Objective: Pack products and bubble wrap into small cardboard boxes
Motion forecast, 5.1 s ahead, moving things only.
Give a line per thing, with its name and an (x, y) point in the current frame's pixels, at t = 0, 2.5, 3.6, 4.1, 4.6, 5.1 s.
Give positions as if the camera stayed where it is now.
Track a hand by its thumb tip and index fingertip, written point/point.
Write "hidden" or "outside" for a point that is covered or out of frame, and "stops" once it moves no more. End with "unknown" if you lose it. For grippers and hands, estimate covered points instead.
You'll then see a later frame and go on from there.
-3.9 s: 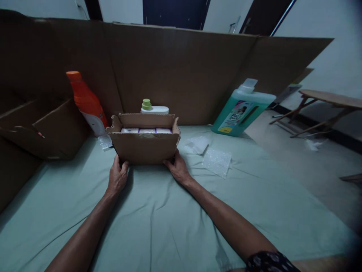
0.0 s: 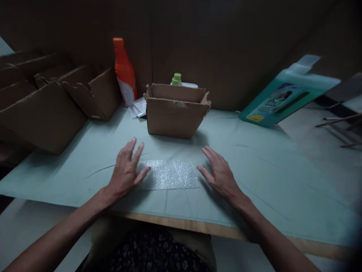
small cardboard box of white and purple packs: (175, 113) (175, 113) (124, 138) (73, 128) (67, 122) (67, 122)
bubble wrap sheet: (171, 175) (181, 101) (117, 131) (63, 121) (53, 114) (53, 114)
left hand: (149, 168)/(146, 147) (171, 94)/(156, 106) (108, 161)/(88, 148) (89, 162)/(65, 155) (97, 164)/(80, 157) (101, 176)/(95, 161)
right hand: (197, 167)/(197, 150) (192, 103)/(195, 105) (145, 140)/(146, 130) (106, 143)/(104, 130) (101, 152)/(96, 137) (108, 184)/(107, 169)

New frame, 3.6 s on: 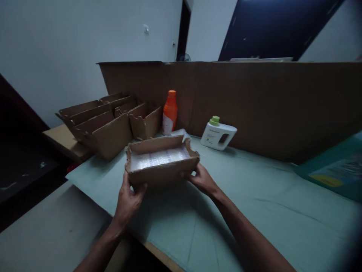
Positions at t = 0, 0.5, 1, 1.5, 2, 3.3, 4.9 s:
small cardboard box of white and purple packs: (162, 164) (124, 146) (123, 140) stops
bubble wrap sheet: (160, 158) (122, 140) (118, 134) stops
left hand: (143, 180)/(132, 164) (126, 175)/(113, 164) (130, 178)/(120, 168) (130, 191)/(129, 175) (130, 190)/(132, 180) (141, 191)/(137, 178) (144, 197)/(145, 183)
right hand: (177, 170)/(179, 160) (141, 161)/(142, 150) (135, 168)/(135, 155) (134, 201)/(136, 186) (172, 206)/(173, 193) (170, 230)/(173, 208) (134, 124)/(138, 128)

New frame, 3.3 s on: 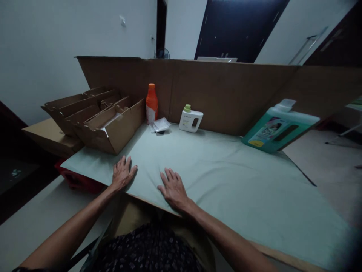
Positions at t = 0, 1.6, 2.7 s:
left hand: (135, 165)/(130, 157) (138, 170)/(137, 159) (149, 146)/(152, 146)
right hand: (159, 186)/(160, 173) (125, 110)/(127, 114) (137, 101)/(138, 101)

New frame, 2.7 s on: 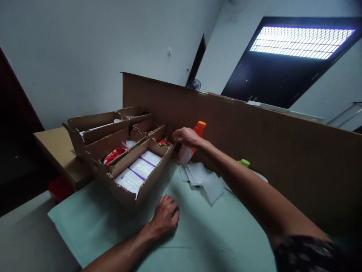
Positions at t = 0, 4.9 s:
right hand: (175, 140)/(174, 139) (191, 122)/(188, 123)

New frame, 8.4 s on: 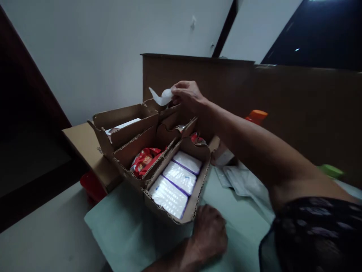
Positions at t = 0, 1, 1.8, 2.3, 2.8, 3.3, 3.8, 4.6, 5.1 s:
small cardboard box of white and purple packs: (177, 184) (177, 184) (177, 184) (177, 184) (177, 184) (177, 184) (177, 197) outside (256, 247)
long bubble wrap sheet: (238, 180) (238, 180) (222, 186) (221, 190) (212, 233) (201, 234) outside outside outside
curled bubble wrap strip: (162, 97) (289, 174) stops
left hand: (227, 232)/(227, 230) (218, 228)/(223, 229) (217, 205)/(215, 192) (215, 203)/(214, 203) outside outside (173, 246)/(164, 226) outside outside/(199, 228)
right hand: (172, 91)/(169, 92) (316, 210)/(301, 197) (260, 202)/(258, 184) (256, 199)/(250, 187) (238, 208)/(234, 205) (238, 227)/(232, 216) outside outside/(250, 258) outside/(278, 246)

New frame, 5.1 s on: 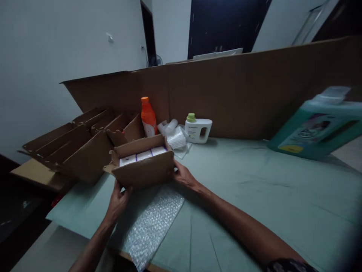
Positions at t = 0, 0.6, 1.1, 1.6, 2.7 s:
small cardboard box of white and purple packs: (144, 165) (188, 148) stops
long bubble wrap sheet: (153, 225) (153, 225) (153, 225) (155, 229) (177, 213)
left hand: (132, 186)/(125, 174) (168, 164)/(169, 159) (145, 175)/(146, 170) (139, 220)/(138, 208) (170, 233)/(170, 207)
right hand: (170, 173)/(166, 161) (206, 168)/(205, 159) (214, 174)/(210, 170) (172, 201)/(173, 200) (186, 228)/(179, 207)

